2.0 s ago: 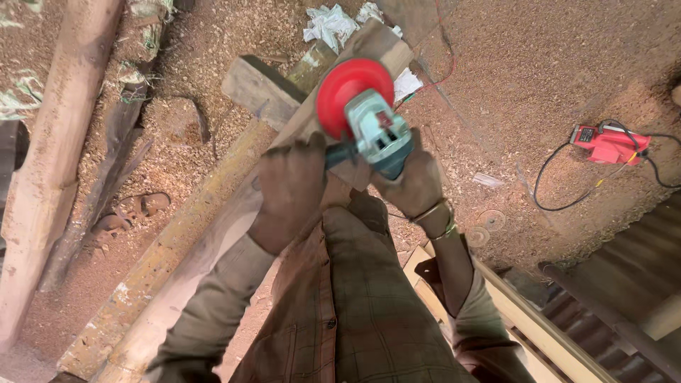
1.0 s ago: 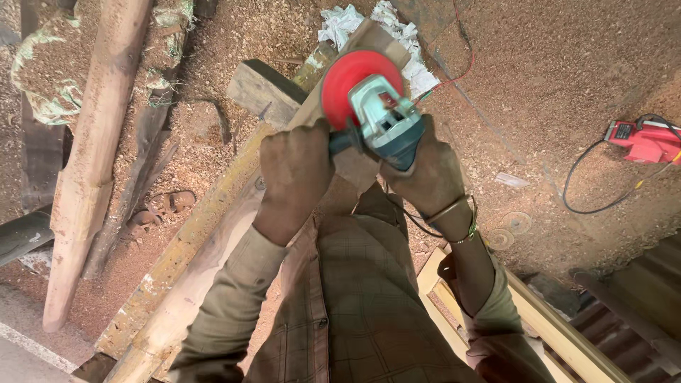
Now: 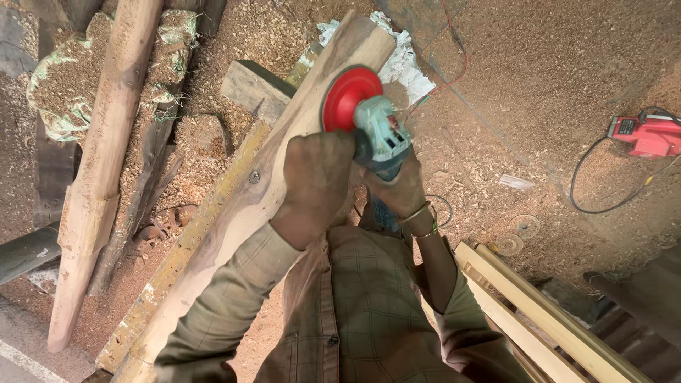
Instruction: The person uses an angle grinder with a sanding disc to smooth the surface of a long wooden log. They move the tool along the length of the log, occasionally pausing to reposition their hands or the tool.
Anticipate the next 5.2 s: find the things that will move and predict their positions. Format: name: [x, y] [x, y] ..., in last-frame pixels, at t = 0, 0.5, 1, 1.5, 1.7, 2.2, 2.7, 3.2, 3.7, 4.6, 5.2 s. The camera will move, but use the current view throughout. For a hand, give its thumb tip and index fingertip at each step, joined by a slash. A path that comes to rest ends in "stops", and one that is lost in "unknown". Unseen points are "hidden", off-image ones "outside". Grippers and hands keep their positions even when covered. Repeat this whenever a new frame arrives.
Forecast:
angle grinder with red sanding disc: [378, 132] [253, 272] [265, 257] [395, 151] [307, 190] [309, 218] [457, 106] [288, 234] [455, 84] [246, 291] [233, 298]
long pale wooden log with dark streaks: [213, 250] [213, 250] [213, 250] [213, 250] [213, 250] [213, 250] [213, 250] [213, 250] [213, 250] [221, 277] [218, 273]
left hand: [338, 158]/[336, 154] [241, 292]/[237, 296] [244, 281]/[238, 282] [342, 142]/[330, 137] [263, 211]/[260, 208] [281, 243]/[277, 240] unknown
right hand: [361, 166]/[386, 129] [271, 283]/[268, 262] [286, 288]/[287, 246] [381, 180]/[402, 150] [310, 229]/[329, 196] [319, 242]/[340, 210] [436, 139]/[463, 106] [304, 245]/[309, 218] [437, 130]/[457, 100] [261, 312]/[253, 289] [250, 317]/[238, 295]

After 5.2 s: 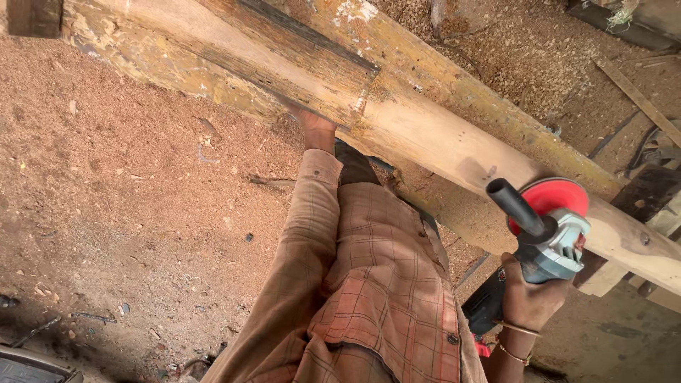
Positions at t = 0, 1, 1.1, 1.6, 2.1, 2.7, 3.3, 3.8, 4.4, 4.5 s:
angle grinder with red sanding disc: [551, 245] [446, 131] [456, 128] [432, 145] [442, 118] [439, 118] [433, 132] [443, 138] [532, 207] [574, 234]
long pale wooden log with dark streaks: [394, 117] [386, 95] [391, 96] stops
left hand: [273, 92]/[303, 66] [269, 93]/[294, 82] [270, 113]/[288, 113] [335, 193]/[340, 144] [391, 167]/[370, 133] [388, 180]/[369, 145] [379, 194]/[363, 158] [382, 193]/[366, 159] [473, 208]/[479, 173] [522, 220]/[542, 188]
right hand: [507, 256]/[557, 249] [442, 184]/[458, 135] [446, 185]/[462, 142] [440, 186]/[459, 142] [452, 166]/[469, 109] [454, 173]/[467, 121] [449, 185]/[462, 131] [450, 185]/[469, 139] [503, 237]/[535, 217] [533, 253]/[554, 242]

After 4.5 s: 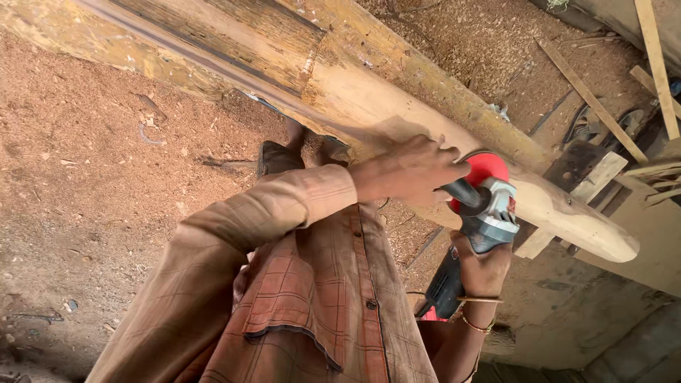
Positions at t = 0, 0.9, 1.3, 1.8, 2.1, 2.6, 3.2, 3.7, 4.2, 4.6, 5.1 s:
angle grinder with red sanding disc: [488, 213] [356, 180] [450, 210] [386, 178] [338, 140] [294, 108] [322, 113] [320, 112] [374, 145] [388, 143] [313, 131]
long pale wooden log with dark streaks: [340, 94] [328, 86] [332, 89] [307, 71] [295, 67] [268, 65] stops
left hand: [442, 199]/[458, 168] [170, 56]/[217, 49] [163, 47]/[187, 15] [135, 37]/[171, 22] [137, 43]/[155, 50] [239, 142]/[229, 117] [252, 121]/[253, 108] [258, 126]/[257, 114] [310, 136]/[316, 125] [328, 135]/[328, 127] [253, 160]/[254, 144]
right hand: [455, 233]/[475, 222] [342, 206]/[381, 189] [410, 220]/[448, 215] [355, 210]/[399, 193] [320, 179]/[353, 152] [302, 160]/[335, 123] [312, 163]/[349, 124] [318, 162]/[351, 124] [355, 189]/[397, 165] [365, 179]/[403, 160] [309, 177]/[343, 153]

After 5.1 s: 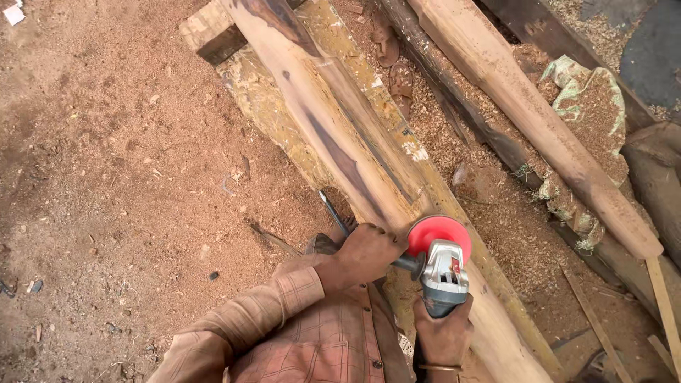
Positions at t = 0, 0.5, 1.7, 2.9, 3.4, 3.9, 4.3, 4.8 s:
angle grinder with red sanding disc: [444, 270] [427, 276] [502, 373] outside [462, 279] outside outside [417, 246]
left hand: [388, 265]/[394, 254] [391, 292]/[395, 283] [476, 324]/[481, 319] [549, 357]/[548, 355] [428, 255]/[431, 251] [485, 365]/[484, 357] [509, 362]/[508, 353] [405, 226]/[393, 224]
right hand: [421, 301]/[456, 298] [367, 293]/[402, 275] [470, 379]/outside outside [441, 305]/[476, 307] outside outside [405, 271]/[442, 269]

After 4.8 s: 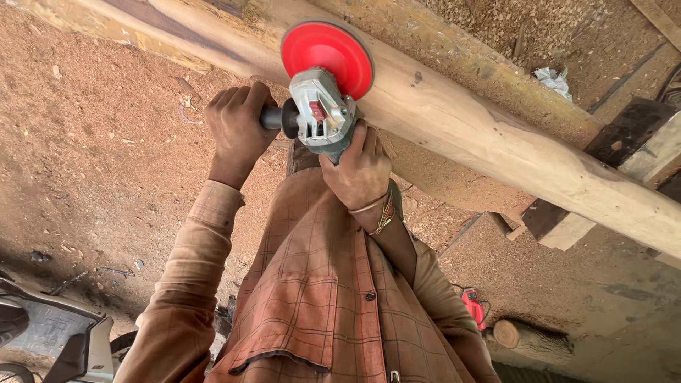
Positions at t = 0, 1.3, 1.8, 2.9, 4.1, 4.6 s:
angle grinder with red sanding disc: [321, 111] [349, 128] [519, 193] [628, 290] [590, 231] [656, 233]
left hand: [291, 96]/[271, 103] [298, 110]/[283, 122] [480, 162]/[476, 159] [603, 221]/[610, 219] [546, 196]/[547, 190] [613, 190]/[618, 185]
right hand: [331, 145]/[368, 119] [344, 176]/[388, 153] [475, 211]/[500, 203] [601, 292]/[626, 298] [572, 271]/[612, 264] [621, 258]/[657, 262]

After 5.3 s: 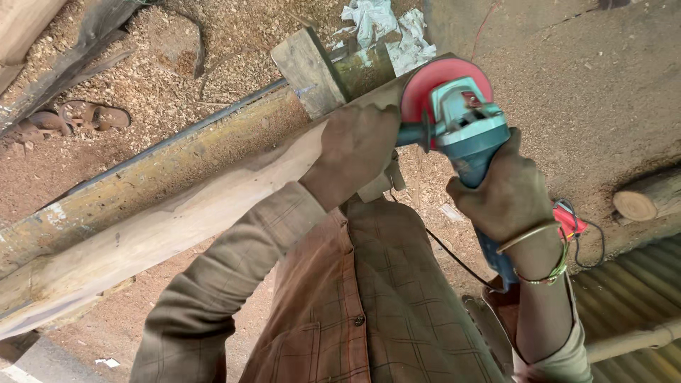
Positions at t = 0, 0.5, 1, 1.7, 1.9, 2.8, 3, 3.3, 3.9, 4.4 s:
angle grinder with red sanding disc: [466, 121] [374, 187] [431, 170] [433, 157] [390, 164] [126, 298] [196, 247] [274, 236] [118, 280] [416, 170]
left hand: [380, 131]/[380, 124] [319, 187]/[316, 188] [373, 183]/[373, 167] [366, 179]/[371, 157] [324, 191]/[324, 171] [131, 315]/[125, 315] [172, 270]/[163, 259] [235, 226]/[231, 221] [116, 299]/[110, 305] [375, 161]/[375, 155]
right hand: [452, 177]/[501, 139] [372, 218]/[410, 184] [402, 194]/[448, 169] [407, 187]/[443, 163] [372, 189]/[407, 167] [167, 304]/[139, 285] [224, 272]/[225, 241] [276, 261]/[293, 233] [163, 302]/[142, 264] [400, 214]/[419, 192]

